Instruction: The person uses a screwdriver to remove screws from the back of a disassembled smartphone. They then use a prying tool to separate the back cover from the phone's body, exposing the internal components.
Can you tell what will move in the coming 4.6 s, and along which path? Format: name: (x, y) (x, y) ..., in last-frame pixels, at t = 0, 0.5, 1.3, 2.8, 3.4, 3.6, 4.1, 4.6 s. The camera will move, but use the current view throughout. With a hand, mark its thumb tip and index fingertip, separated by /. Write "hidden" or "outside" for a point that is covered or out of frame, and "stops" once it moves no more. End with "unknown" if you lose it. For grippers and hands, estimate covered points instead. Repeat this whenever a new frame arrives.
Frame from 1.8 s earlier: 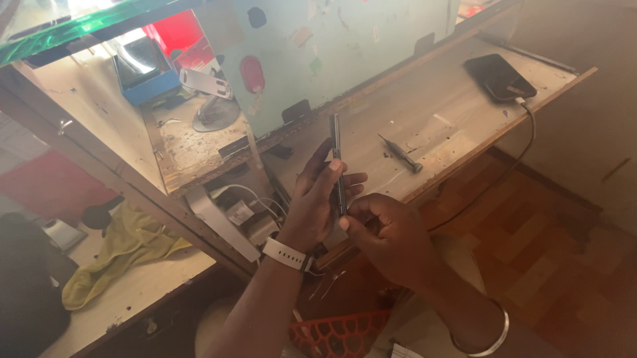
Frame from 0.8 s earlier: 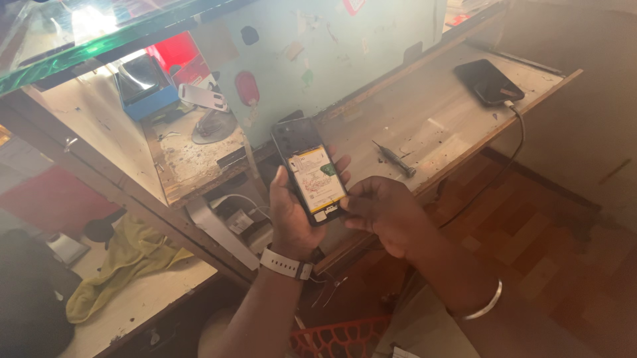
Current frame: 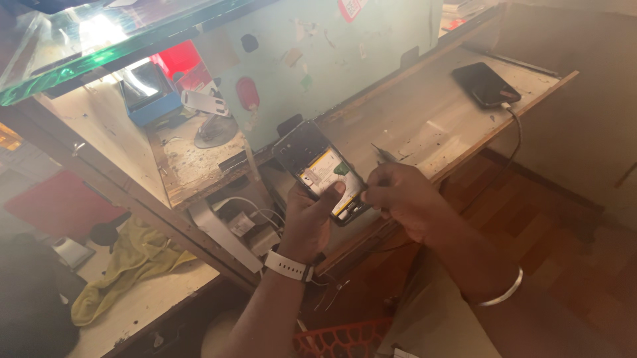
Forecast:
opened smartphone with exposed battery: (321, 173) (327, 176) (329, 190) (345, 196) (346, 196) (346, 194) (347, 193) (340, 189)
black phone back cover frame: (301, 145) (312, 146) (318, 153) (345, 158) (345, 159) (345, 158) (347, 157) (338, 152)
left hand: (339, 186)/(340, 166) (344, 189)/(343, 168) (286, 168)/(338, 165) (307, 167)/(360, 174) (313, 167)/(362, 178) (311, 167)/(361, 176) (312, 166)/(363, 179) (304, 162)/(355, 173)
right hand: (362, 193)/(368, 191) (361, 182)/(370, 176) (359, 181)/(364, 182) (365, 177)/(368, 139) (375, 153)/(380, 157) (379, 154)/(381, 155) (383, 137)/(380, 142) (393, 161)/(403, 158)

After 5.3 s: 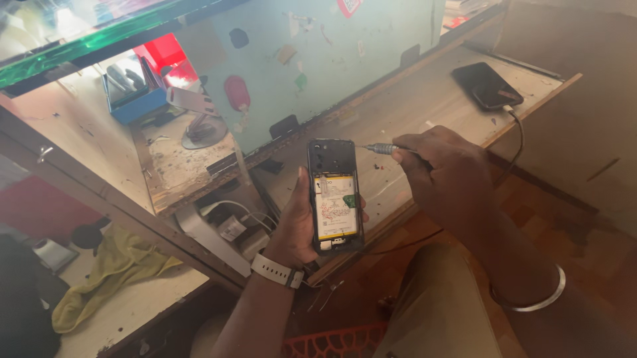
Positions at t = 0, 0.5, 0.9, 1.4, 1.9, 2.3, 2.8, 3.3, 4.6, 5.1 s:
black phone back cover frame: (332, 157) (333, 159) (333, 159) (333, 159) (333, 159) (336, 160) (340, 157) (334, 159) (338, 164) (364, 176)
small precision screwdriver: (396, 150) (388, 147) (381, 143) (383, 142) (381, 139) (389, 141) (396, 148) (392, 158) (388, 170) (388, 170)
left hand: (298, 167)/(350, 177) (300, 169)/(352, 180) (300, 170)/(350, 181) (298, 170)/(351, 182) (300, 169)/(351, 180) (301, 168)/(350, 180) (298, 170)/(346, 181) (291, 168)/(345, 176) (332, 201)/(352, 185) (336, 202)/(344, 182)
right hand: (396, 149)/(397, 139) (391, 146)/(391, 140) (375, 140)/(393, 146) (377, 145)/(370, 124) (373, 134)/(368, 116) (373, 151)/(384, 115) (402, 151)/(402, 143) (391, 164)/(395, 158) (362, 204)/(376, 193) (356, 201)/(377, 186)

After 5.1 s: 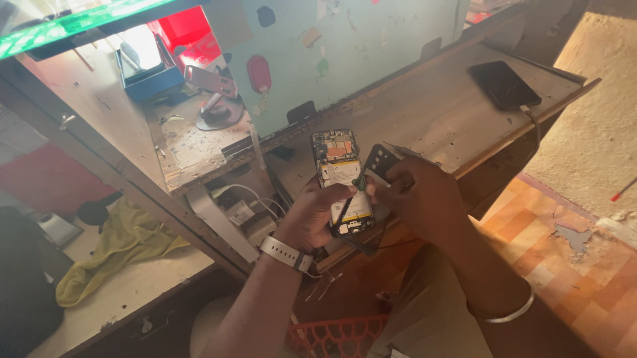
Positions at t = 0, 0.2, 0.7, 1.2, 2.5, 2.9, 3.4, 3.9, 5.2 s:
black phone back cover frame: (381, 165) (383, 164) (379, 151) (432, 127) (363, 126) stops
left hand: (352, 189)/(360, 170) (350, 191)/(359, 168) (344, 181)/(354, 166) (342, 180)/(348, 161) (317, 153)/(358, 159) (308, 150)/(365, 163) (320, 151)/(360, 161) (324, 153)/(359, 164) (326, 150)/(358, 178)
right hand: (372, 190)/(393, 176) (386, 188)/(397, 148) (392, 165)/(391, 145) (448, 141)/(448, 126) (442, 263)/(449, 232) (389, 204)/(394, 182) (358, 168)/(354, 154) (357, 170)/(356, 155) (353, 177)/(356, 157)

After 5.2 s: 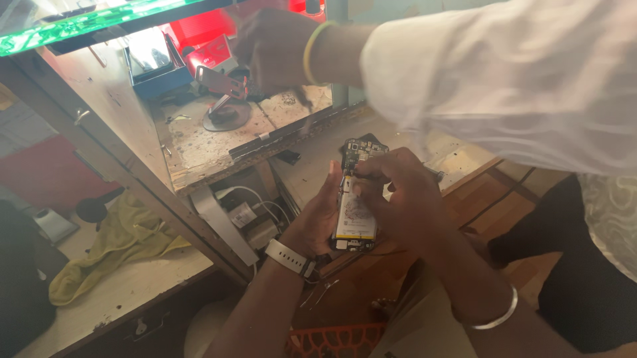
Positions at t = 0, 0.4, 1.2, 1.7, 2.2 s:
left hand: (332, 159)/(363, 188) (332, 163)/(369, 174) (331, 156)/(383, 174) (330, 158)/(381, 179) (330, 160)/(383, 181)
right hand: (358, 187)/(362, 167) (363, 187)/(366, 179) (371, 159)/(363, 150) (367, 161)/(361, 156) (364, 169)/(361, 161)

